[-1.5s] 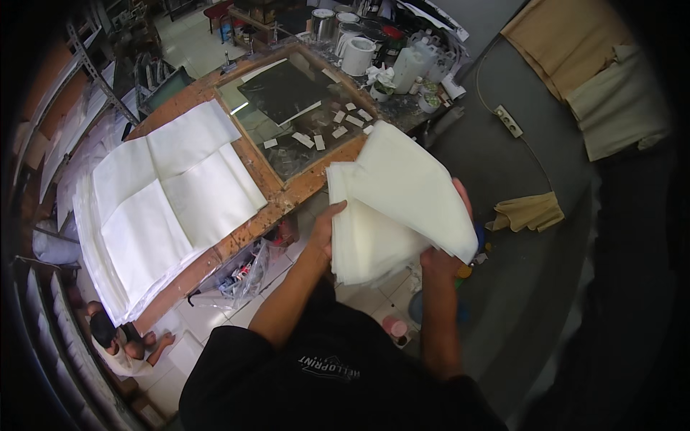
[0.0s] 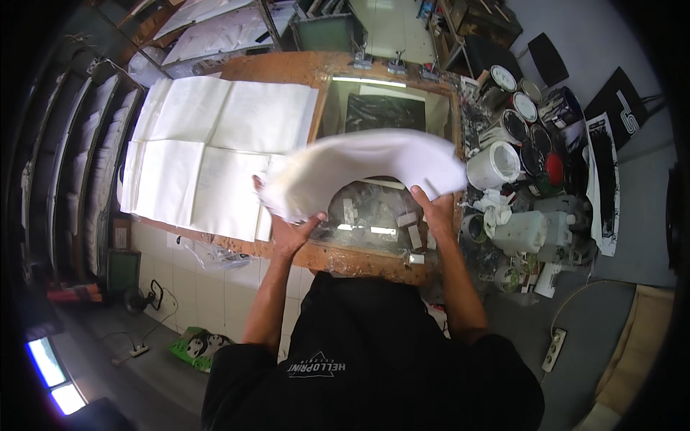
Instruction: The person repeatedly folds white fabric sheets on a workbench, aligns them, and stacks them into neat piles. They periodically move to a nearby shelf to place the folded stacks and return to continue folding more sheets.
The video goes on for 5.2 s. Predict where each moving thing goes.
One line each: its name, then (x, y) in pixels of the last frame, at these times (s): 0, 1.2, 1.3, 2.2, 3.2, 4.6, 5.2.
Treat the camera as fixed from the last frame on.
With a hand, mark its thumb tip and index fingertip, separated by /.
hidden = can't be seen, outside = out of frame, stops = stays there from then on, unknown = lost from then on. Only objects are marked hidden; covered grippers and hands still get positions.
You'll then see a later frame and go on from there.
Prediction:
stack of white fabric sheets: (361, 159) (401, 135) (399, 143) (361, 194) (386, 175) (368, 193) (340, 186)
left hand: (318, 211)/(275, 180) (303, 171)/(360, 160) (282, 170)/(335, 156) (312, 198)/(292, 172) (338, 187)/(331, 167) (321, 201)/(317, 191) (327, 193)/(326, 180)
right hand: (420, 181)/(424, 174) (427, 64)/(437, 53) (457, 83)/(471, 73) (413, 194)/(421, 188) (441, 186)/(451, 178) (420, 203)/(433, 189) (376, 182)/(394, 179)

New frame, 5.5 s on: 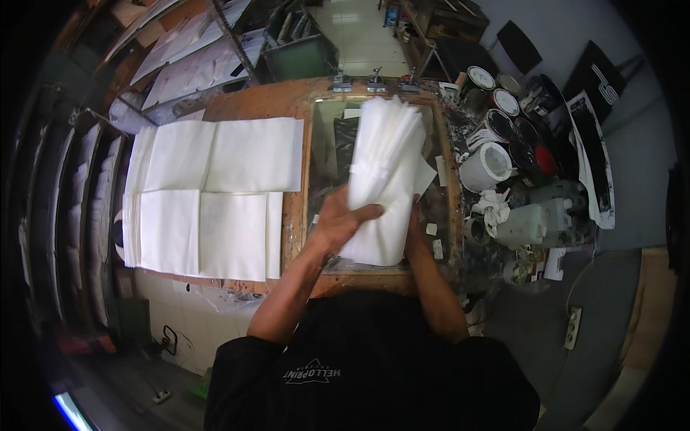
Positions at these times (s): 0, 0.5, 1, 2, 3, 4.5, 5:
stack of white fabric sheets: (384, 189) (368, 157) (362, 174) (350, 208) (338, 193) (363, 187) (372, 184)
left hand: (379, 212)/(370, 192) (302, 211)/(274, 191) (320, 209)/(302, 195) (332, 217)/(320, 211) (366, 220)/(328, 190) (367, 217)/(339, 190) (377, 218)/(349, 187)
right hand: (409, 192)/(385, 192) (416, 197)/(425, 188) (418, 201)/(425, 191) (369, 210)/(389, 197) (336, 210)/(333, 155) (394, 173)/(402, 151) (396, 184)/(391, 159)

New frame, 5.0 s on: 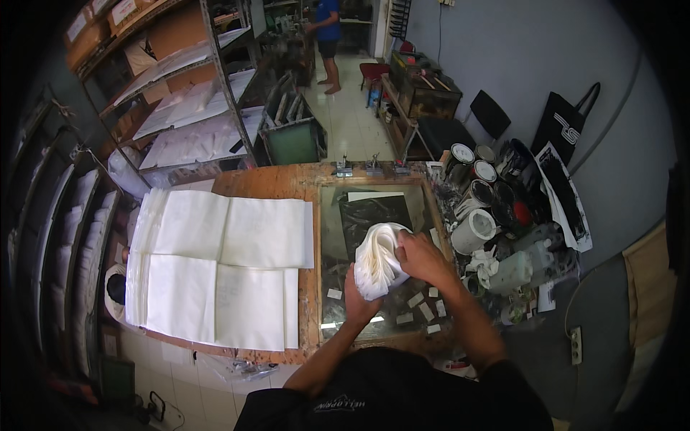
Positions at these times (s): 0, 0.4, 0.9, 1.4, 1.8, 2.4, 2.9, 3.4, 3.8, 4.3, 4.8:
stack of white fabric sheets: (379, 259) (380, 261) (387, 266) (380, 248) (403, 259) (366, 299) (371, 295) (373, 247) (377, 269) (371, 287) (377, 284)
left hand: (384, 289)/(357, 264) (379, 289)/(345, 263) (373, 289)/(343, 263) (363, 272)/(347, 256) (359, 246)/(357, 210) (320, 296)/(313, 286) (325, 297)/(306, 273) (342, 277)/(315, 256) (338, 296)/(319, 278) (326, 296)/(313, 290) (326, 302)/(317, 293)
right hand: (402, 256)/(396, 235) (403, 259)/(384, 210) (400, 240)/(393, 202) (396, 255)/(406, 216) (428, 276)/(428, 267) (408, 270)/(410, 269) (412, 284)/(415, 278) (426, 254)/(426, 250) (430, 273)/(436, 263) (422, 271)/(424, 273) (444, 252)/(445, 253)

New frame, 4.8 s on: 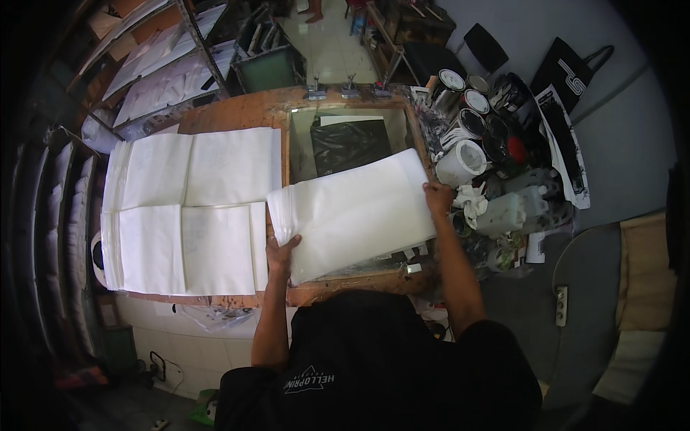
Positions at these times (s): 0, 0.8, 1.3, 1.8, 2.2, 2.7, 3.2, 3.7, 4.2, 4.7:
stack of white fabric sheets: (354, 215) (390, 163) (334, 223) (339, 220) (341, 198) (369, 191) (338, 214) (345, 188) (340, 191) (339, 207)
left hand: (299, 236)/(289, 226) (296, 238)/(281, 225) (280, 224)/(278, 227) (311, 237)/(273, 221) (299, 217)/(315, 210) (320, 222)/(315, 211) (298, 230)/(265, 205) (309, 214)/(273, 197) (301, 219)/(284, 206) (297, 226)/(271, 206)
right hand: (428, 184)/(430, 185) (465, 59)/(462, 70) (377, 210)/(403, 194) (381, 209)/(393, 199) (353, 179)/(344, 146) (403, 176)/(402, 136) (383, 202)/(393, 191) (397, 192)/(402, 179) (397, 199)/(405, 190) (391, 196)/(398, 189)

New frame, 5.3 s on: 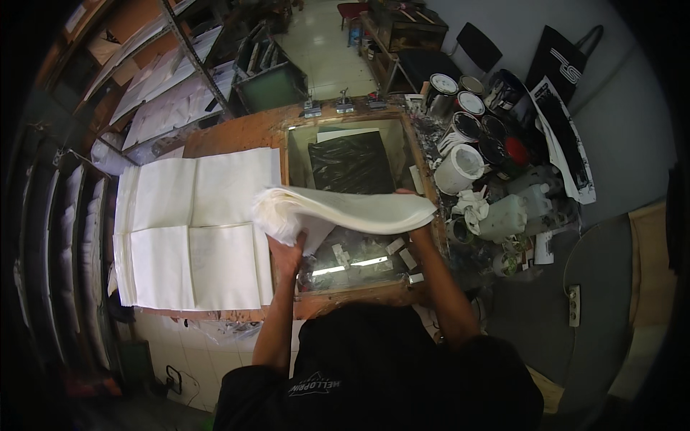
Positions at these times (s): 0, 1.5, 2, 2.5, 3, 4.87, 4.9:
stack of white fabric sheets: (343, 210) (338, 212) (346, 202) (341, 200) (350, 215) (332, 98) (332, 99)
left hand: (305, 234)/(279, 219) (299, 237)/(269, 220) (305, 223)/(284, 203) (305, 235)/(288, 218) (314, 260)/(292, 242) (330, 252)/(268, 204) (331, 251)/(269, 202)
right hand: (397, 207)/(400, 189) (393, 200)/(399, 196) (408, 194)/(418, 189) (407, 205)/(413, 198) (393, 200)/(396, 196) unknown

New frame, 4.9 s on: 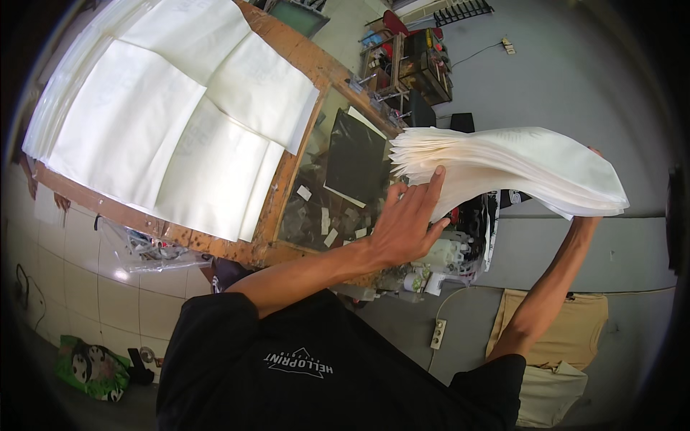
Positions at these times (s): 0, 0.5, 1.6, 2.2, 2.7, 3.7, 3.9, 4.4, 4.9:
stack of white fabric sheets: (509, 167) (507, 161) (504, 195) (452, 174) (393, 166) (317, 194) (318, 193) (342, 182) (351, 186)
left hand: (444, 224)/(438, 170) (441, 217)/(448, 178) (436, 202)/(439, 193) (384, 173)/(376, 171) (310, 177)/(313, 168) (286, 188)/(262, 162) (281, 184)/(251, 163) (305, 175)/(277, 149) (315, 173)/(306, 159)
right hand: (596, 167)/(591, 150) (596, 165)/(590, 150) (596, 200)/(593, 175) (526, 175)/(522, 165) (465, 163)/(459, 149) (354, 205)/(359, 199) (356, 200)/(359, 199) (383, 200)/(383, 196) (393, 199)/(397, 187)

